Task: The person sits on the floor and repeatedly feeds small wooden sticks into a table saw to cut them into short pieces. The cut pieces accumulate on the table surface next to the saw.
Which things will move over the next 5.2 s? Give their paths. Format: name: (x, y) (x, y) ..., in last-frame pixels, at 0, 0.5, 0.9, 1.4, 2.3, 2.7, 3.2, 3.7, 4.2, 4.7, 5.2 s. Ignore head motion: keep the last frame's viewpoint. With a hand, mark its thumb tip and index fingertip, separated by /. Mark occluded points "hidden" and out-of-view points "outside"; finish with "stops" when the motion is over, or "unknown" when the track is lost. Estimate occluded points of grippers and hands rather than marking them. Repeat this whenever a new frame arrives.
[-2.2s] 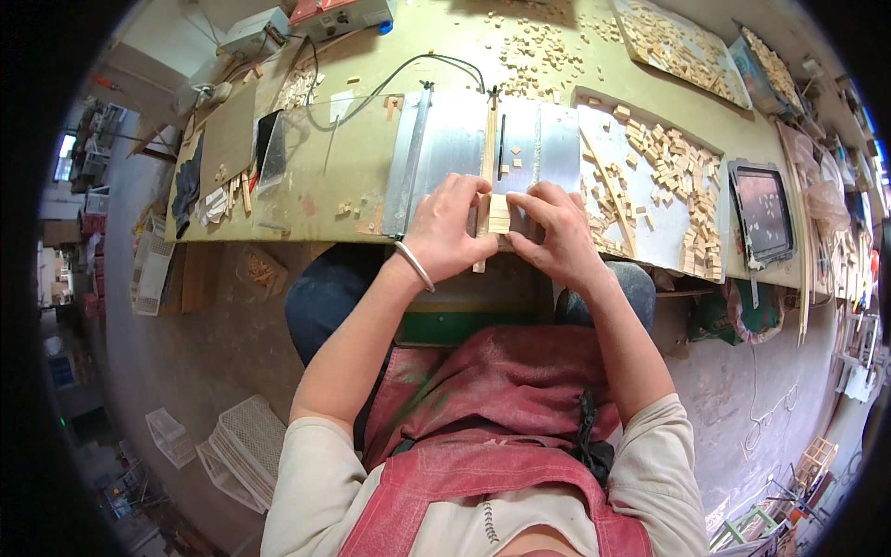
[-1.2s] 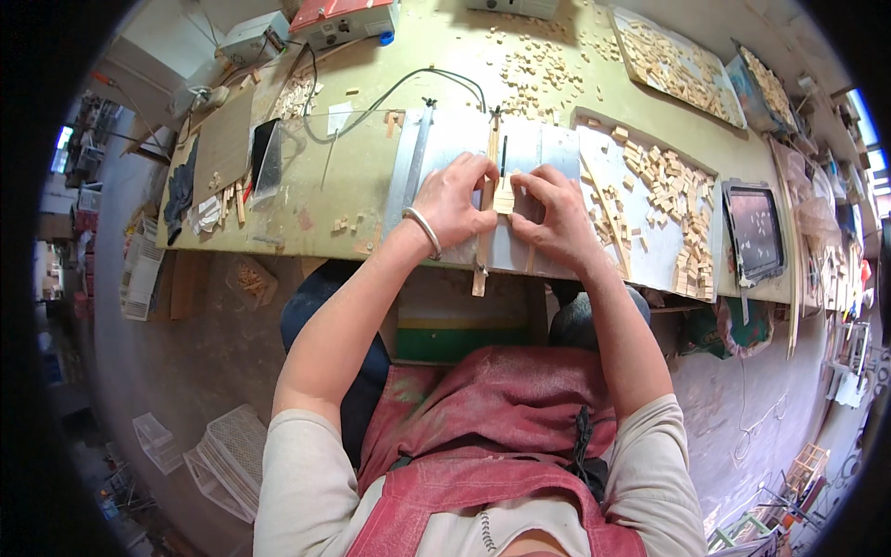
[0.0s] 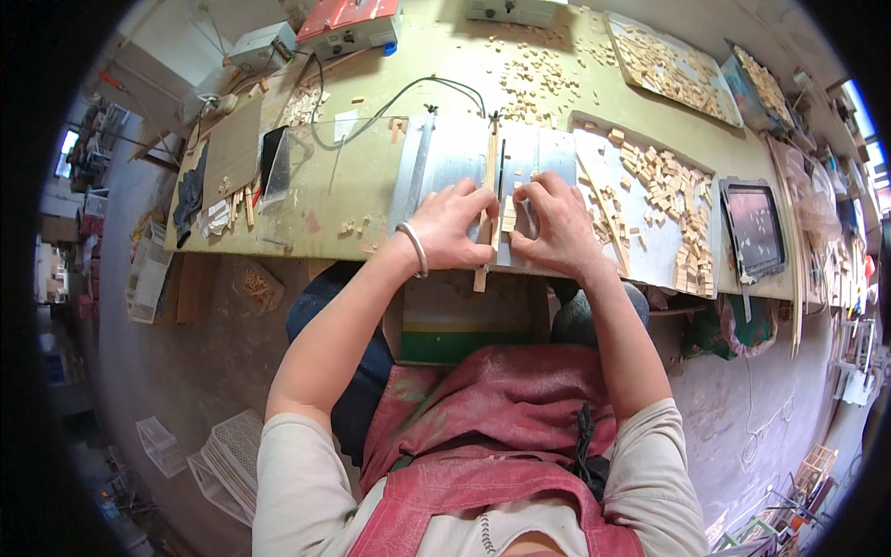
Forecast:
stack of small wooden blocks: (507, 216) (497, 223) (497, 214) (498, 203) (499, 194) (502, 184) (493, 219) hidden hidden hidden hidden
long thin wooden stick: (604, 210) (604, 210) (604, 210) (604, 210) (604, 210) (604, 210) (604, 210) (604, 203) (576, 219) (610, 136) (616, 206)
left hand: (488, 251)/(485, 221) (491, 238)/(489, 202) (490, 228)/(487, 199) (492, 218)/(488, 189) (493, 210)/(489, 181) (490, 196)/(490, 168) (486, 235)/(486, 204) (469, 290)/(479, 277) (365, 272)/(361, 249) (369, 275)/(367, 257) (372, 279)/(372, 263)
right hand: (519, 233)/(523, 200) (506, 243)/(507, 204) (534, 229)/(541, 207) (539, 226)/(542, 209) (532, 221)/(533, 202) (583, 201)/(584, 184) (633, 208)/(637, 196) (613, 248)/(626, 239) (639, 243)/(638, 240) (647, 189)/(647, 184) (647, 250)/(647, 245)

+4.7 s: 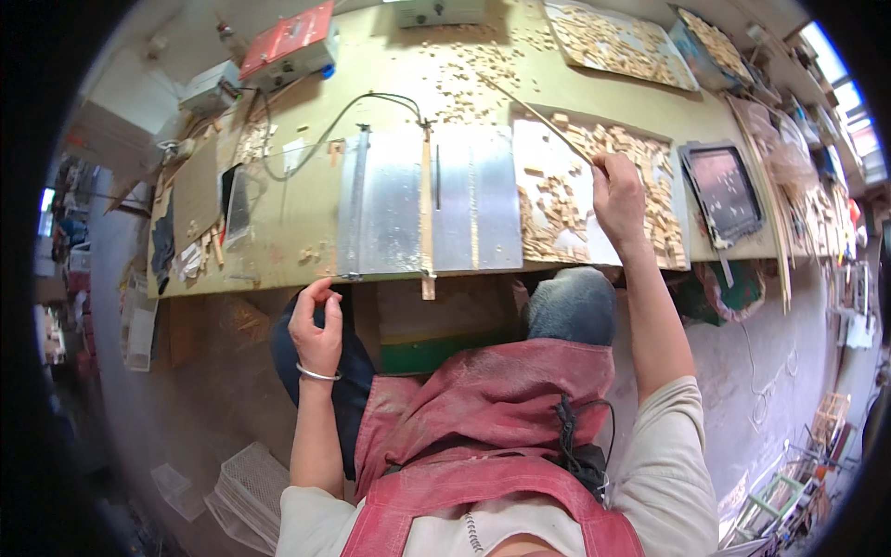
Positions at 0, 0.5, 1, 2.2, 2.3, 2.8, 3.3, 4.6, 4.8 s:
long thin wooden stick: (544, 123) (565, 192) (577, 229) stops
stack of small wooden blocks: hidden hidden hidden hidden hidden (606, 198) (609, 204) (470, 248) (450, 241)
left hand: (331, 298)/(327, 281) (335, 301)/(333, 285) (340, 300)/(338, 285) (343, 307)/(341, 293) (344, 308)/(342, 294) (347, 308)/(344, 297) (351, 308)/(347, 300) (338, 290)/(336, 281) (364, 283)/(362, 273)
right hand: (596, 169)/(596, 164) (607, 232)/(606, 227) (614, 239)/(612, 235) (623, 198)/(614, 182) (619, 196)/(608, 179) (617, 204)/(611, 185) (627, 188)/(622, 170) (482, 263)/(477, 226) (455, 260)/(457, 211)

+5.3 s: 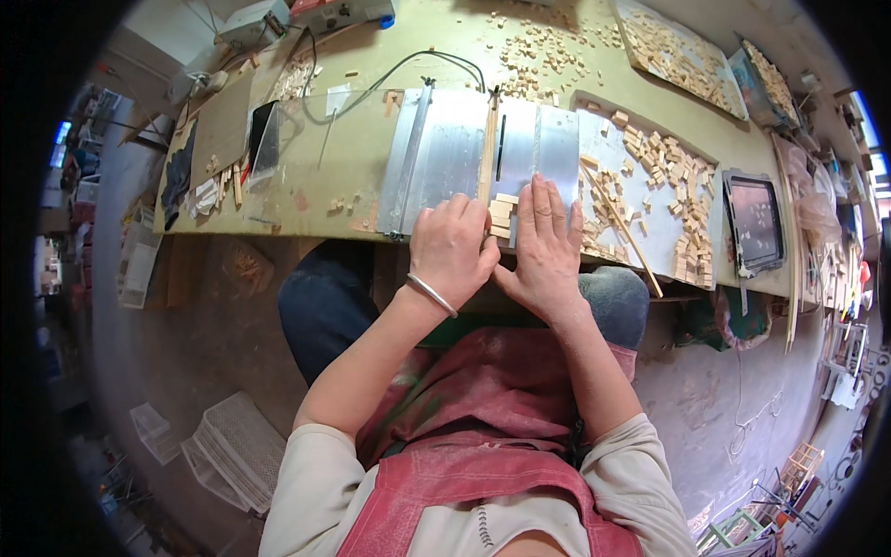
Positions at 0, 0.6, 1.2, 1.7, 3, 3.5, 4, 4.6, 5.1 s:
stack of small wooden blocks: (503, 217) (499, 217) (499, 215) (497, 215) (502, 172) (505, 152) (505, 198) (496, 196) (499, 178)
left hand: (490, 239)/(480, 225) (486, 234)/(491, 194) (486, 233)/(490, 196) (486, 232)/(489, 196) (488, 187)/(488, 160) (490, 171)/(489, 141) (482, 230)/(486, 192) (491, 215)/(486, 179) (489, 195)/(487, 161)
right hand: (492, 253)/(529, 187) (495, 253)/(520, 189) (520, 245)/(532, 190) (511, 238)/(515, 197) (514, 192)/(516, 158) (516, 173)/(519, 140) (515, 215)/(520, 182) (507, 216)/(514, 201) (507, 198)/(510, 196)

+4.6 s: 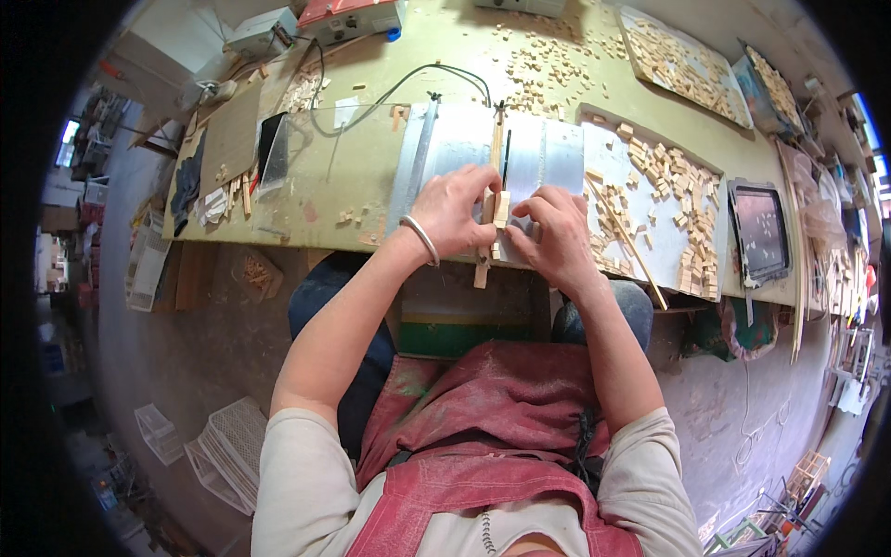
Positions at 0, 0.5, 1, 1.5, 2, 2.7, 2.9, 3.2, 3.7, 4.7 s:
stack of small wooden blocks: (501, 210) (505, 192) (507, 173) (496, 214) hidden hidden hidden hidden hidden hidden
left hand: (496, 229)/(492, 194) (494, 209)/(493, 176) (494, 188)/(494, 155) (485, 227)/(488, 197) (494, 245)/(508, 236) (457, 326)/(463, 308) (429, 313)/(433, 302) (436, 326)/(439, 317) (436, 336)/(439, 323) (438, 340)/(440, 328)
right hand: (512, 231)/(519, 215) (512, 213)/(515, 211) (514, 192)/(518, 192) (629, 205)/(627, 212) (632, 205)/(629, 209) (625, 198)/(624, 207) (632, 204)/(628, 209) (669, 231)/(669, 223) (664, 201)/(658, 186) (685, 233)/(684, 221)

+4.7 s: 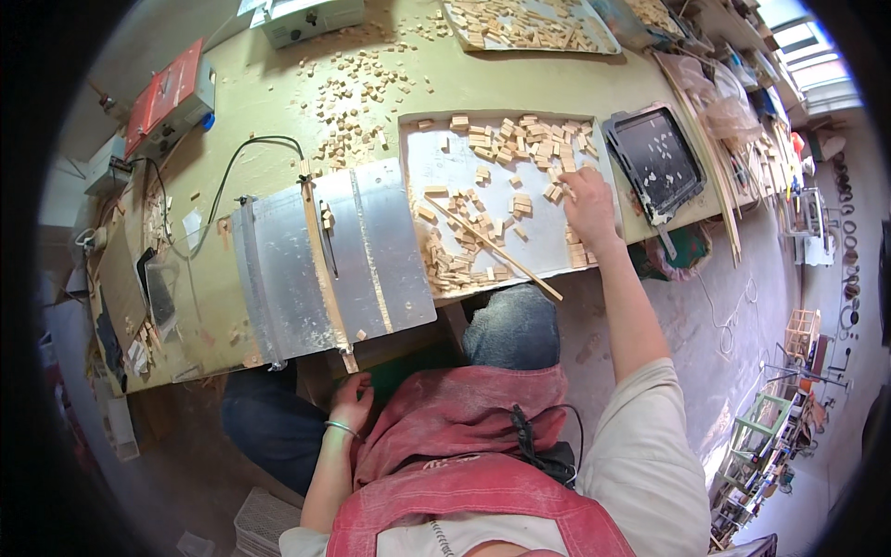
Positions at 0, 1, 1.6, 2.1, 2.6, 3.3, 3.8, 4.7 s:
stack of small wooden blocks: hidden (521, 203) (523, 208) (535, 210) (492, 263) (364, 292) (372, 277) (362, 295)
left hand: (369, 389)/(367, 376) (370, 389)/(367, 375) (371, 390)/(367, 376) (373, 391)/(368, 376) (376, 390)/(371, 372) (368, 396)/(368, 387) (357, 397)/(356, 389) (358, 339)/(338, 312)
right hand: (567, 197)/(562, 185) (526, 219)/(529, 185) (526, 222)/(523, 191) (529, 223)/(534, 194) (488, 290)/(486, 242) (376, 305)/(389, 293) (377, 281)/(397, 271) (392, 285)/(387, 283)

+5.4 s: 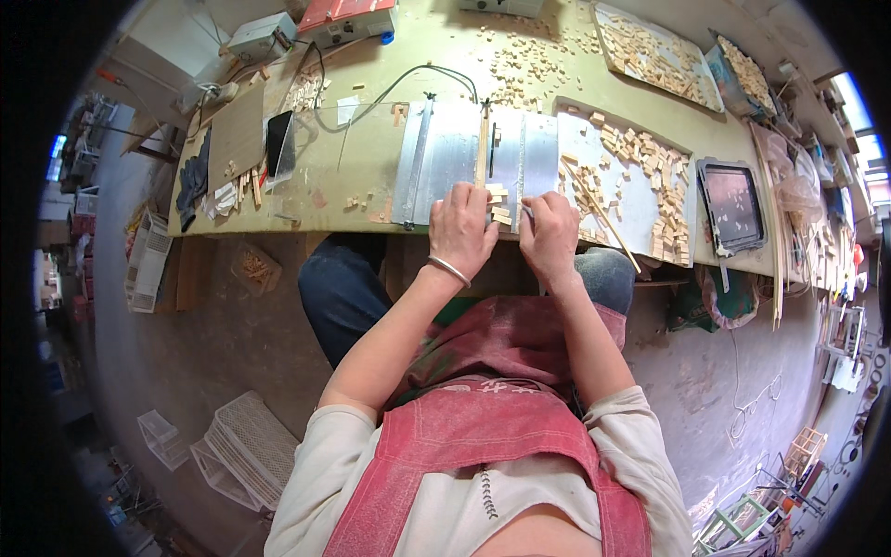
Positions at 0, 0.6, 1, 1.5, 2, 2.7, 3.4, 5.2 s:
stack of small wooden blocks: (498, 203) (494, 202) (492, 203) (492, 204) (492, 193) (496, 171) (497, 154) (489, 194)
left hand: (493, 225)/(488, 197) (485, 217)/(487, 188) (487, 219)/(485, 188) (487, 218)/(483, 187) (481, 204)/(481, 179) (486, 184)/(482, 162) (485, 176)/(484, 152) (483, 207)/(481, 183)
right hand: (521, 213)/(523, 201) (506, 212)/(508, 194) (505, 222)/(506, 207) (503, 220)/(500, 193) (502, 208)/(501, 186) (504, 186)/(504, 162) (505, 168)/(506, 145) (499, 211)/(500, 209)

